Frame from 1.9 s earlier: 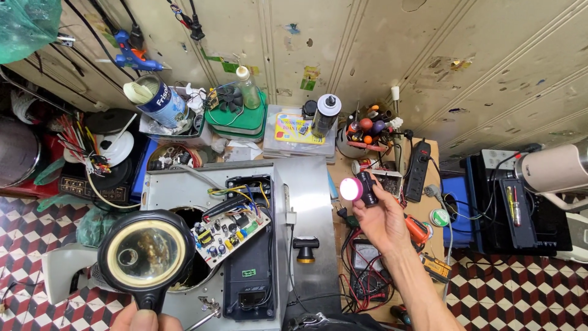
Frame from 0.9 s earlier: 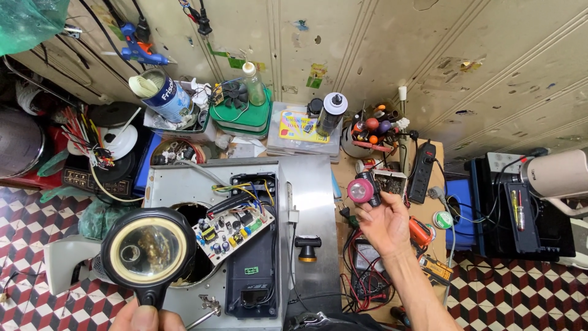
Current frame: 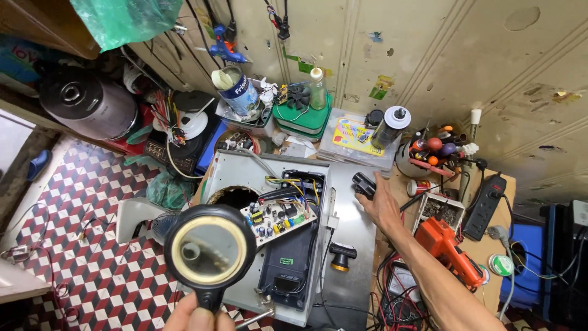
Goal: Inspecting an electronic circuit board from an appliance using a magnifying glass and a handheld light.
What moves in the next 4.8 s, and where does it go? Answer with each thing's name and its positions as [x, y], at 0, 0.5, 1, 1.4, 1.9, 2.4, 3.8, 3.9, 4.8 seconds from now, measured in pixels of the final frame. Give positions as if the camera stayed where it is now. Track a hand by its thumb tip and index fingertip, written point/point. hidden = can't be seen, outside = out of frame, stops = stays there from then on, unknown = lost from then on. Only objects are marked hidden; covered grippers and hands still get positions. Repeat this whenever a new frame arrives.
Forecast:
black magnifying glass with clip stand: [210, 248] [465, 231] [483, 239] [421, 207] [467, 194] [390, 206] [401, 209] [392, 198] [392, 198]
black flashlight with pink rim: [364, 186] [371, 189] [371, 189] [371, 189] [371, 189] [371, 189] [371, 189] [371, 189] [387, 188]
left hand: [213, 308]/[228, 282] [450, 299]/[461, 281] [461, 277]/[459, 250] [388, 298]/[384, 257] [234, 263]/[209, 246] [278, 246]/[233, 210] [283, 247]/[243, 206] [284, 248]/[247, 207] [284, 250]/[253, 207]
right hand: [357, 196]/[377, 172] [473, 300]/[451, 280] [421, 306]/[421, 285] [383, 237]/[381, 232] [418, 224]/[415, 219] [382, 233]/[373, 232] [402, 217]/[402, 201] [390, 201]/[397, 184] [389, 189]/[397, 181]

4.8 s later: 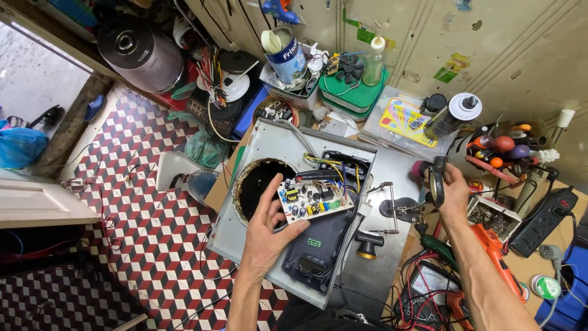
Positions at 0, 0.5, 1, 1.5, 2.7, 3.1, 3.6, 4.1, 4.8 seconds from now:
black flashlight with pink rim: [424, 172] [488, 237] [414, 232] [386, 228] [383, 208] [378, 206] [380, 207] [376, 209] [385, 220]
right hand: [426, 173]/[436, 165] [519, 247]/[496, 225] [446, 240]/[428, 212] [405, 239]/[407, 206] [400, 218]/[400, 185] [393, 224]/[400, 185] [398, 217]/[400, 184] [394, 220]/[394, 184] [385, 239]/[415, 201]

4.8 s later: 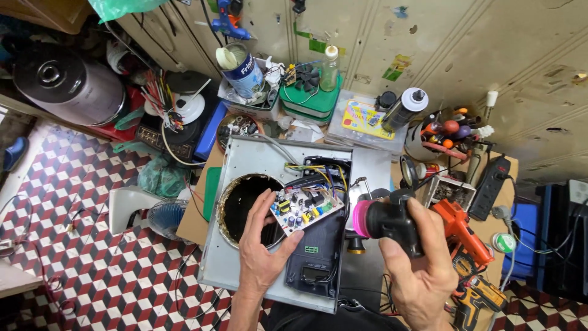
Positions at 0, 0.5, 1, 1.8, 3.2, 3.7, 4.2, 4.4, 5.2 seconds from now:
black flashlight with pink rim: [389, 221] [375, 227] [365, 222] [369, 219] [380, 220] [370, 226] [368, 224] [373, 221] [400, 215]
right hand: [390, 239]/[411, 198] [367, 251]/[397, 209] [362, 244]/[382, 202] [364, 239]/[385, 198] [374, 242]/[403, 205] [360, 248]/[388, 208] [360, 246]/[390, 208] [364, 242]/[394, 207] [391, 233]/[425, 199]

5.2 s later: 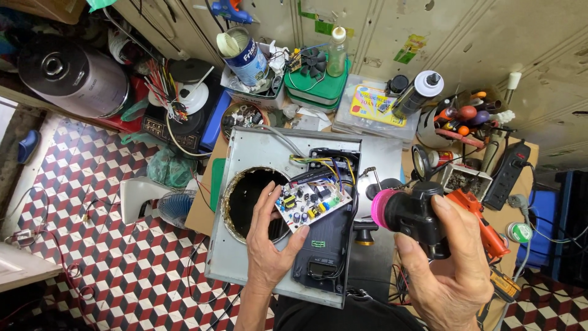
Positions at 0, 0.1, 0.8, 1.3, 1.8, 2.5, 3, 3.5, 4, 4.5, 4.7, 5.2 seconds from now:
black flashlight with pink rim: [410, 215] [414, 215] [424, 218] [403, 236] [398, 245] [396, 243] [406, 239] [396, 241] [389, 234] [384, 223] [378, 218] [344, 235]
white circuit board with components: [311, 201] [312, 200] [315, 197] [309, 201] [307, 202] [304, 203] [304, 203] [305, 203] [305, 203] [307, 205] [305, 207] [301, 212]
right hand: [399, 234]/[437, 199] [404, 234]/[443, 198] [414, 241]/[456, 200] [392, 258]/[432, 220] [384, 268]/[428, 235] [382, 263]/[427, 234] [391, 255]/[438, 228] [382, 259]/[427, 230] [375, 254]/[417, 224] [374, 245]/[410, 206] [370, 243]/[404, 202] [337, 258]/[350, 222]

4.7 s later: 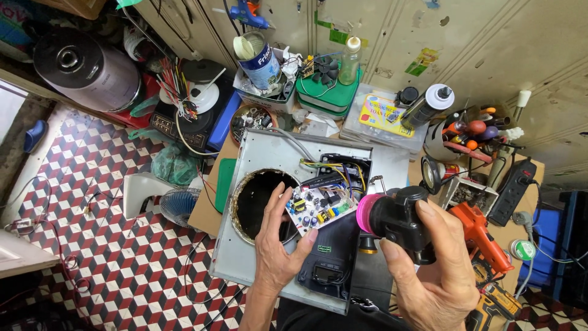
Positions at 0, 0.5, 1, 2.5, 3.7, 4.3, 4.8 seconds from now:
black magnifying glass with clip stand: [430, 174] [430, 174] [430, 174] [430, 174] [337, 260] [235, 169] [291, 147]
black flashlight with pink rim: [394, 219] [360, 233] [364, 245] outside hidden [427, 249] [410, 252]
white circuit board with components: [320, 206] [310, 211] [306, 214] [328, 179] stops
left hand: [314, 231]/[287, 188] [319, 237]/[288, 194] [322, 241]/[288, 195] [446, 232]/[414, 202] outside/[321, 291] [194, 173]/[213, 196] [264, 141]/[263, 152]
right hand: [384, 243]/[421, 203] [351, 256]/[368, 220] [352, 267]/[388, 226] outside unknown

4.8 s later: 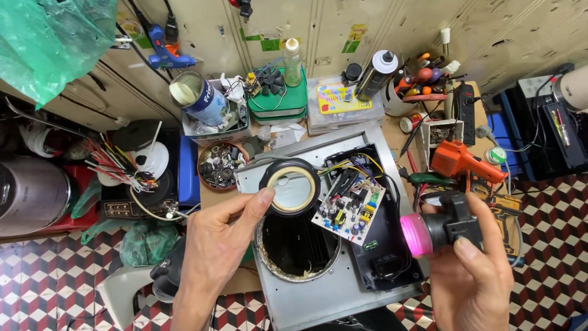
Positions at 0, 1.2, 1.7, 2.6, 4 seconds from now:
black magnifying glass with clip stand: [290, 188] [320, 213] [323, 212] [334, 218] [336, 223]
black flashlight with pink rim: [441, 228] [399, 244] [392, 243] [401, 245] [418, 239]
left hand: [266, 197]/[265, 204] [296, 195]/[284, 216] [298, 193]/[287, 211] [308, 199]/[293, 220] [323, 212]/[301, 226]
right hand: [459, 241]/[469, 196] [394, 263]/[419, 225] [387, 264]/[413, 224] [398, 262]/[424, 223] [419, 261]/[448, 219]

